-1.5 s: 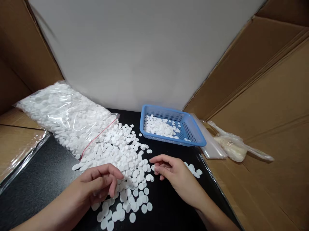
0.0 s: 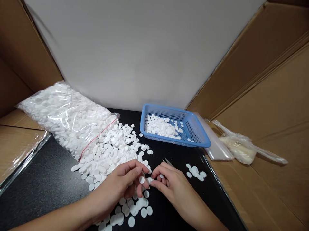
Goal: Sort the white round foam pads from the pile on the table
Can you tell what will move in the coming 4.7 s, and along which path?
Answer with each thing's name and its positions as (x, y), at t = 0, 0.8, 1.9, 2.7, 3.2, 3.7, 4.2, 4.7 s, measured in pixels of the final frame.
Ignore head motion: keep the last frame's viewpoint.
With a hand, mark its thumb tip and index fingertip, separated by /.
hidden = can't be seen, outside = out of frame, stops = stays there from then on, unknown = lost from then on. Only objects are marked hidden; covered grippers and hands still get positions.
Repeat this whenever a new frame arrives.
bunch of white foam pads: (141, 180) (139, 181) (136, 178) (135, 190) (136, 192) (135, 182) (132, 182) hidden
white round foam pad: (161, 176) (153, 173) (150, 178) (164, 185) (202, 168) (162, 176) (168, 181) hidden
left hand: (147, 163)/(149, 172) (145, 160)/(149, 172) (142, 157)/(147, 173) (145, 180)/(150, 171) (141, 161)/(155, 169) (152, 174)/(152, 175) (146, 166)/(145, 173) (169, 112)/(174, 109)
right hand: (152, 180)/(153, 183) (149, 172)/(151, 179) (149, 174)/(155, 176) (147, 182)/(147, 189) (179, 165)/(185, 170) (158, 176)/(157, 169) (154, 181)/(152, 172) (170, 107)/(155, 118)

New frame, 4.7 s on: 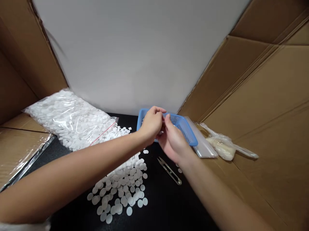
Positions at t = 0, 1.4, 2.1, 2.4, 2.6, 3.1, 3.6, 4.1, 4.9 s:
left hand: (161, 116)/(165, 113) (129, 185)/(125, 187) (130, 185)/(124, 189) (128, 181)/(123, 185) (128, 182)/(124, 186) (127, 182)/(126, 183) (128, 180)/(126, 179) (127, 177)/(126, 180) (119, 173)/(117, 177)
right hand: (161, 111)/(150, 121) (122, 180)/(126, 190) (122, 182)/(128, 190) (127, 178)/(134, 187) (130, 186)/(135, 185) (125, 187)/(128, 191) (128, 173)/(134, 185) (129, 175)/(135, 185) (172, 153)/(173, 159)

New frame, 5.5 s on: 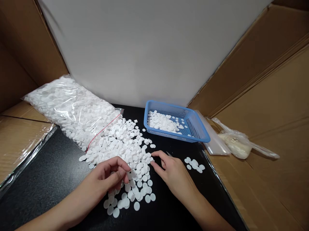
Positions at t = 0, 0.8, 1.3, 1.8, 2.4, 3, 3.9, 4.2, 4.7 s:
white round foam pad: hidden (133, 183) (130, 181) (132, 183) (131, 179) (130, 182) (128, 179) (128, 179) hidden
left hand: (131, 167)/(130, 173) (139, 175)/(141, 176) (135, 173)/(137, 174) (137, 174)/(139, 173) (137, 183)/(138, 169) (136, 178)/(138, 167) (135, 177)/(135, 164) (132, 178)/(134, 164) (113, 155)/(115, 157)
right hand: (152, 162)/(151, 161) (138, 181)/(135, 186) (141, 179)/(137, 182) (135, 181)/(139, 186) (135, 175)/(142, 182) (135, 179)/(139, 179) (132, 176)/(140, 182) (178, 166)/(186, 170) (177, 158)/(178, 166)

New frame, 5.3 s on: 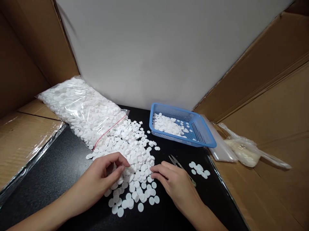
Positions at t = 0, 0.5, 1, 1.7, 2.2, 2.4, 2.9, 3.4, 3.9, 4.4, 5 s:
bunch of white foam pads: hidden hidden (176, 169) (173, 170) (172, 171) (171, 170) (171, 170) (171, 170) (179, 177) (171, 174) (173, 174)
bunch of white foam pads: hidden hidden hidden hidden hidden (149, 167) (142, 165) (141, 163) (140, 161) (140, 175) (140, 172)
left hand: (127, 163)/(128, 170) (132, 168)/(135, 174) (145, 171)/(146, 172) (144, 169)/(143, 179) (151, 162)/(146, 170) (154, 162)/(147, 169) (145, 167)/(147, 170) (142, 177)/(143, 183) (156, 165)/(147, 169) (151, 176)/(150, 179) (160, 172)/(151, 170)
right hand: (154, 170)/(150, 172) (154, 162)/(157, 170) (170, 163)/(177, 170) (153, 173)/(152, 172) (155, 167)/(157, 176) (157, 169)/(162, 174) (156, 172)/(156, 174) (156, 168)/(157, 175) (164, 159)/(171, 170) (152, 169)/(154, 175) (155, 165)/(154, 172)

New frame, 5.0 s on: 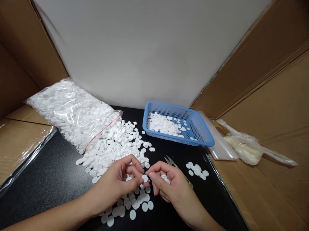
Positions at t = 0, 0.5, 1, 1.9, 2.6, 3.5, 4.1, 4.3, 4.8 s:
bunch of white foam pads: (165, 179) hidden hidden hidden (167, 195) (167, 180) (167, 172) (165, 177) (160, 179)
bunch of white foam pads: (129, 179) hidden hidden hidden (128, 201) hidden hidden hidden (129, 189)
left hand: (151, 178)/(142, 176) (134, 152)/(122, 174) (120, 192)/(125, 195) (129, 200)/(127, 211) (132, 200)/(120, 202) (139, 203)/(141, 205) (143, 193)/(142, 201) (139, 189)/(134, 194) (138, 187)/(128, 184)
right hand: (146, 171)/(146, 178) (152, 180)/(155, 187) (144, 198)/(148, 201) (147, 200)/(147, 203) (151, 177)/(161, 191) (154, 198)/(155, 206) (161, 170)/(166, 169) (148, 185)/(154, 184) (146, 181)/(154, 189)

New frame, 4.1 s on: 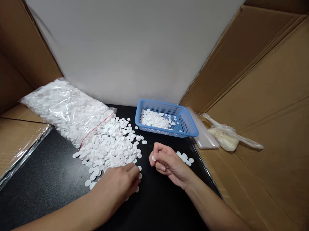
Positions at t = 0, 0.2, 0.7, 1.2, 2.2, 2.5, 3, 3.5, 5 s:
bunch of white foam pads: (155, 159) (154, 163) (150, 166) (155, 167) (155, 164) (155, 165) (154, 168) (154, 167) hidden
bunch of white foam pads: hidden hidden (122, 174) (120, 175) (115, 171) (119, 167) (116, 169) (111, 171) (128, 177)
left hand: (135, 180)/(135, 187) (131, 175)/(126, 180) (130, 172)/(121, 171) (127, 157)/(130, 170) (126, 156)/(121, 171) (126, 160)/(121, 173) (130, 174)/(133, 178) (131, 163)/(124, 172) (136, 166)/(133, 176)
right hand: (150, 157)/(155, 157) (139, 171)/(144, 170) (138, 168)/(145, 175) (145, 152)/(145, 164) (142, 158)/(148, 172) (140, 171)/(138, 171) (136, 166)/(146, 171) (136, 164)/(143, 173) (173, 158)/(178, 162)

